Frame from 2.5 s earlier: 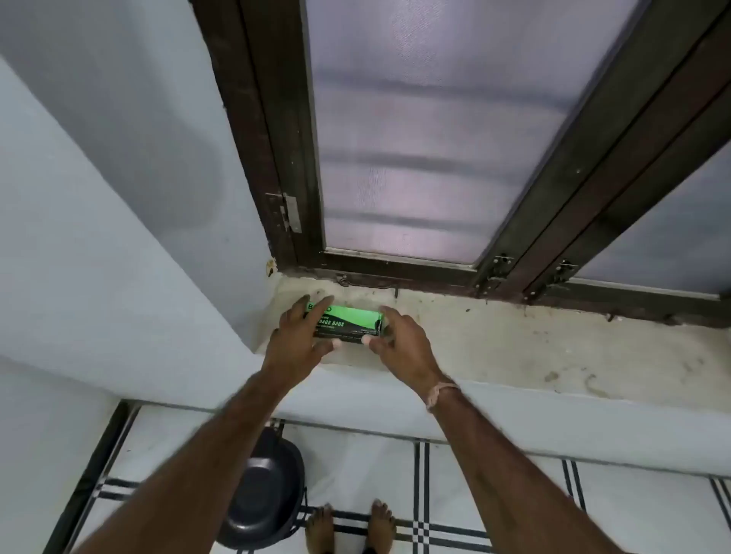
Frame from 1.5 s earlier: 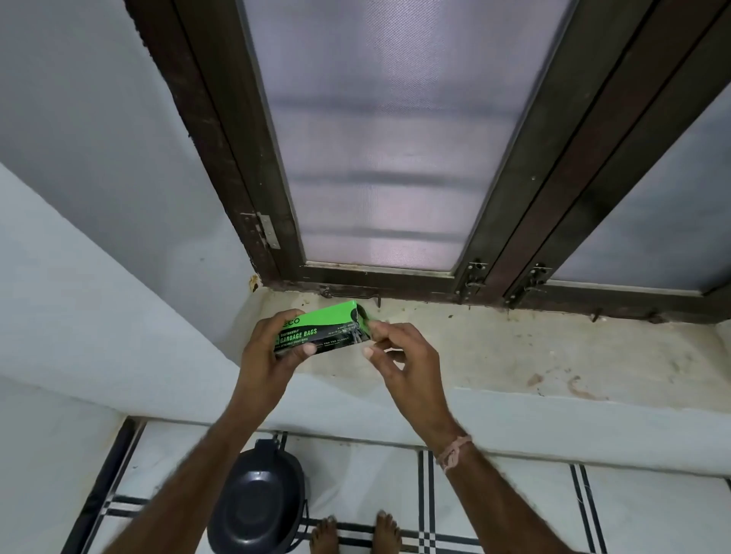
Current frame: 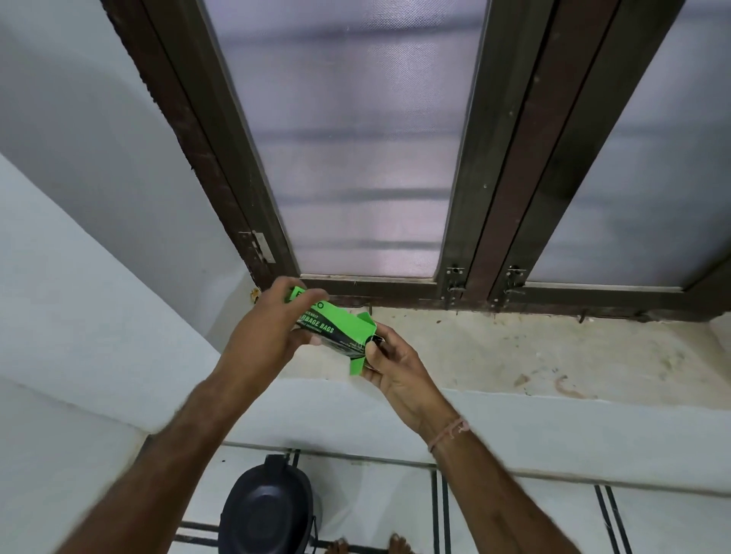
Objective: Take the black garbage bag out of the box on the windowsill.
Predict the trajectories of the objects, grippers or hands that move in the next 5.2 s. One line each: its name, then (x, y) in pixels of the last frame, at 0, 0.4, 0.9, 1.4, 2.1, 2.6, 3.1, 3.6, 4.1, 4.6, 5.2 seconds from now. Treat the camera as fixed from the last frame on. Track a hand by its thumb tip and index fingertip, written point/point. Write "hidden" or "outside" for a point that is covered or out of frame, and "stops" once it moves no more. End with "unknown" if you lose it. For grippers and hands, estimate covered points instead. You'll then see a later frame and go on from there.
green and black garbage bag box: (332, 323) (312, 339) (319, 338) stops
roll of black garbage bags: (376, 342) (393, 342) (362, 331) (342, 377) (318, 403) (299, 408) (270, 418) (248, 432) (243, 435) (243, 433) (256, 433)
black garbage bag: hidden hidden hidden hidden (353, 399) (336, 399) (310, 410) (290, 424) (282, 427) (278, 429) (290, 426)
left hand: (315, 333)/(325, 293) (303, 349)/(297, 324) (327, 325)/(324, 320) (329, 338)/(351, 341) (309, 351)/(339, 358) (287, 369)/(325, 368) (248, 384)/(298, 381) (224, 391)/(282, 392) (219, 393)/(273, 395) (224, 388)/(274, 392) (242, 390)/(278, 392)
right hand: (362, 346)/(358, 325) (404, 353)/(403, 342) (374, 339)/(377, 336) (352, 337)/(350, 356) (343, 351)/(351, 368) (346, 358)/(342, 376) (315, 371)/(304, 374) (297, 383)/(292, 386) (282, 386)/(284, 393) (253, 393)/(264, 394) (279, 385)/(279, 394)

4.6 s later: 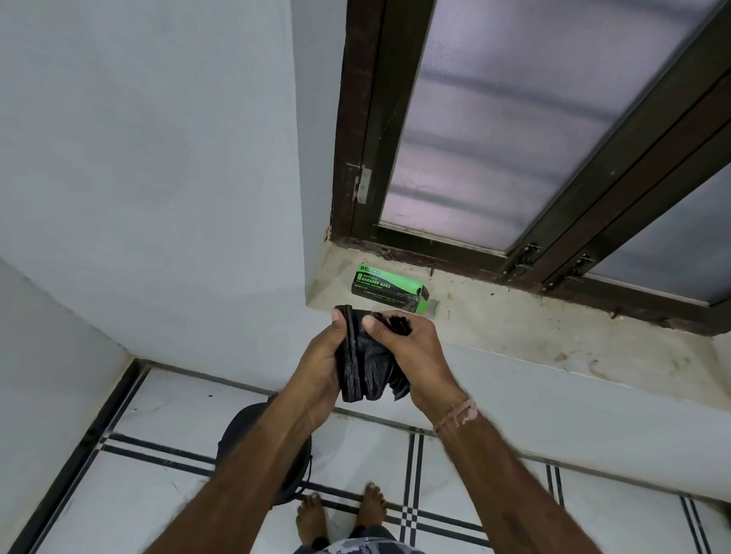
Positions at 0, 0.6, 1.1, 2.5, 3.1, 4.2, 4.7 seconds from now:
green and black garbage bag box: (387, 287) (387, 287) (387, 287) (387, 287) (387, 287) (396, 267) (410, 276)
roll of black garbage bags: (348, 354) (360, 356) (364, 357) (315, 342) (394, 322) (462, 282) (453, 269)
black garbage bag: (384, 355) (392, 355) (395, 354) (461, 340) (441, 385) (503, 291) (489, 311)
left hand: (339, 309)/(375, 323) (358, 314)/(376, 324) (364, 314)/(378, 325) (318, 311)/(329, 327) (382, 299)/(379, 295) (404, 283)/(396, 254) (415, 291)/(409, 259)
right hand: (366, 318)/(368, 322) (383, 317)/(381, 325) (381, 316)/(380, 321) (465, 355)/(449, 340) (422, 329)/(414, 323) (482, 283)/(479, 274) (467, 270)/(462, 262)

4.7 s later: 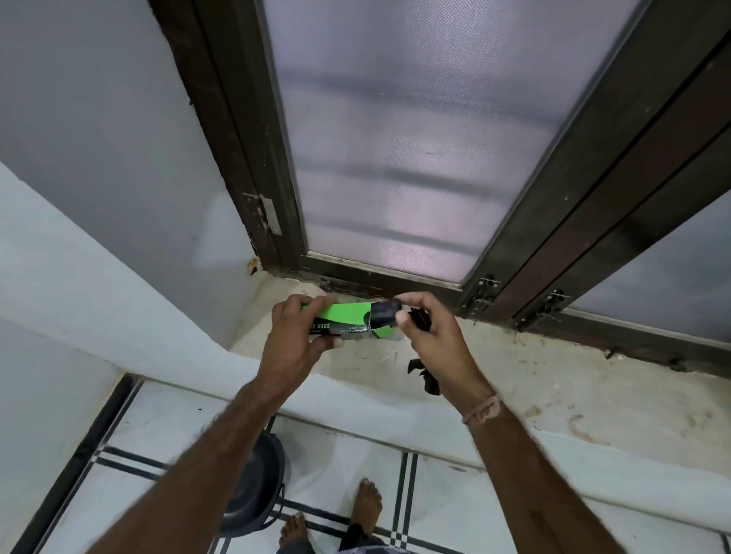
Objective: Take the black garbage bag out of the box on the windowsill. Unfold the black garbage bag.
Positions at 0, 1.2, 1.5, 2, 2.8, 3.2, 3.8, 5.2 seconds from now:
green and black garbage bag box: (337, 319) (327, 329) (331, 334) (336, 336) (326, 332) stops
black garbage bag: (424, 368) (413, 364) (414, 367) (405, 369) (387, 397) (268, 447) outside outside
left hand: (340, 338)/(335, 299) (330, 348)/(322, 309) (332, 351)/(328, 313) (333, 353)/(331, 316) (330, 363)/(317, 321) (268, 403)/(283, 410) outside outside
right hand: (399, 315)/(395, 304) (376, 336)/(374, 312) (369, 345)/(372, 337) (376, 335)/(376, 328) (368, 345)/(366, 354) (276, 377)/(247, 400) outside outside

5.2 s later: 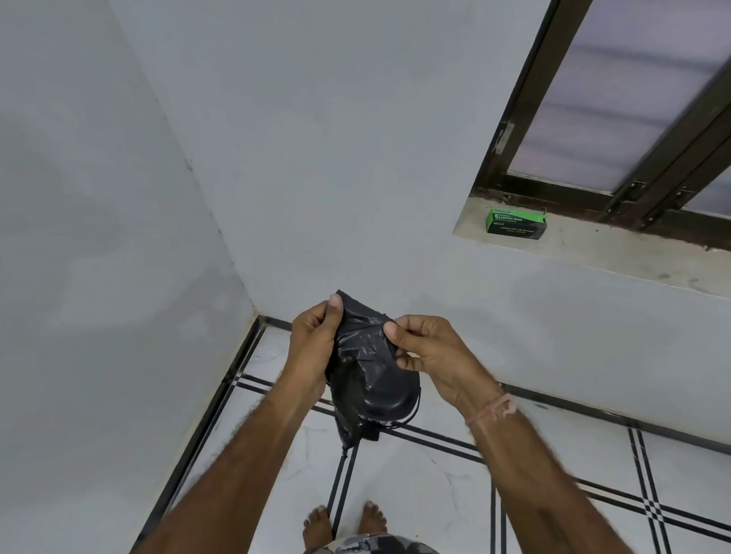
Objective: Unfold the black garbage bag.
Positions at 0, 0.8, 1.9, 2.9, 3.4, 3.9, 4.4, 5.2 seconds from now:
black garbage bag: (360, 354) (369, 338) (358, 341) (362, 337) (355, 319) (353, 329) (336, 356) (356, 348)
left hand: (340, 294)/(359, 312) (351, 306)/(349, 321) (292, 305)/(313, 322) (361, 317)/(357, 326) (342, 306)/(352, 322) (292, 309)/(316, 318) (304, 311)/(319, 333) (334, 349)/(348, 362)
right hand: (382, 327)/(383, 337) (396, 305)/(389, 306) (420, 307)/(405, 312) (376, 299)/(379, 306) (353, 314)/(351, 327) (403, 325)/(394, 323) (360, 343)/(363, 342) (382, 322)/(382, 304)

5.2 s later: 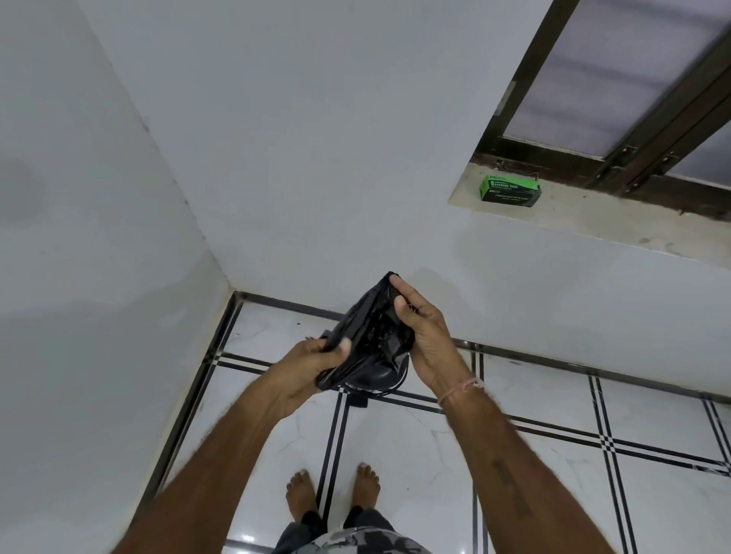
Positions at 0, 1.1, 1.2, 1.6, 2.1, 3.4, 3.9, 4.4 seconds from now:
black garbage bag: (368, 331) (340, 335) (348, 342) (352, 331) (341, 316) (333, 391) (342, 347) (361, 351)
left hand: (347, 335)/(359, 346) (276, 312)/(281, 314) (290, 335)/(291, 331) (264, 313)/(287, 321) (279, 308)/(297, 307) (292, 318)/(305, 348) (287, 329)/(299, 342) (309, 323)/(331, 330)
right hand: (394, 303)/(390, 283) (405, 314)/(405, 302) (434, 293)/(415, 303) (451, 287)/(426, 298) (411, 288)/(391, 308) (401, 324)/(380, 352) (452, 281)/(411, 293) (422, 321)/(398, 327)

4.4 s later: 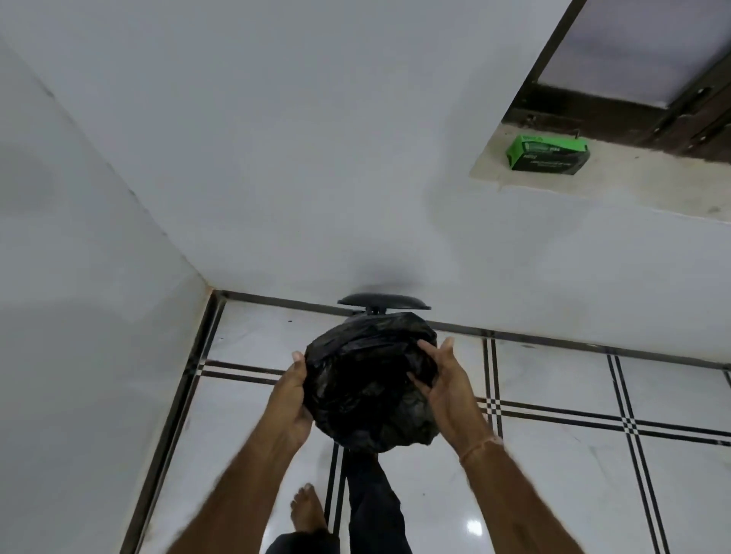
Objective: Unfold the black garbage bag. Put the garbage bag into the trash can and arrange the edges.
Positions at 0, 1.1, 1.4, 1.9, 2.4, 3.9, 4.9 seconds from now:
black garbage bag: (370, 382) (370, 354) (369, 350) (376, 351) (378, 350) (375, 344) (376, 351)
left hand: (298, 351)/(328, 354) (328, 332)/(337, 342) (332, 330)/(324, 332) (348, 342)/(349, 333) (342, 325)/(347, 325) (352, 307)/(345, 311) (344, 337)/(341, 331)
right hand: (448, 340)/(415, 344) (417, 338)/(399, 342) (415, 335)/(400, 339) (420, 336)/(407, 338) (424, 330)/(409, 331) (408, 311)/(400, 318) (425, 342)/(412, 351)

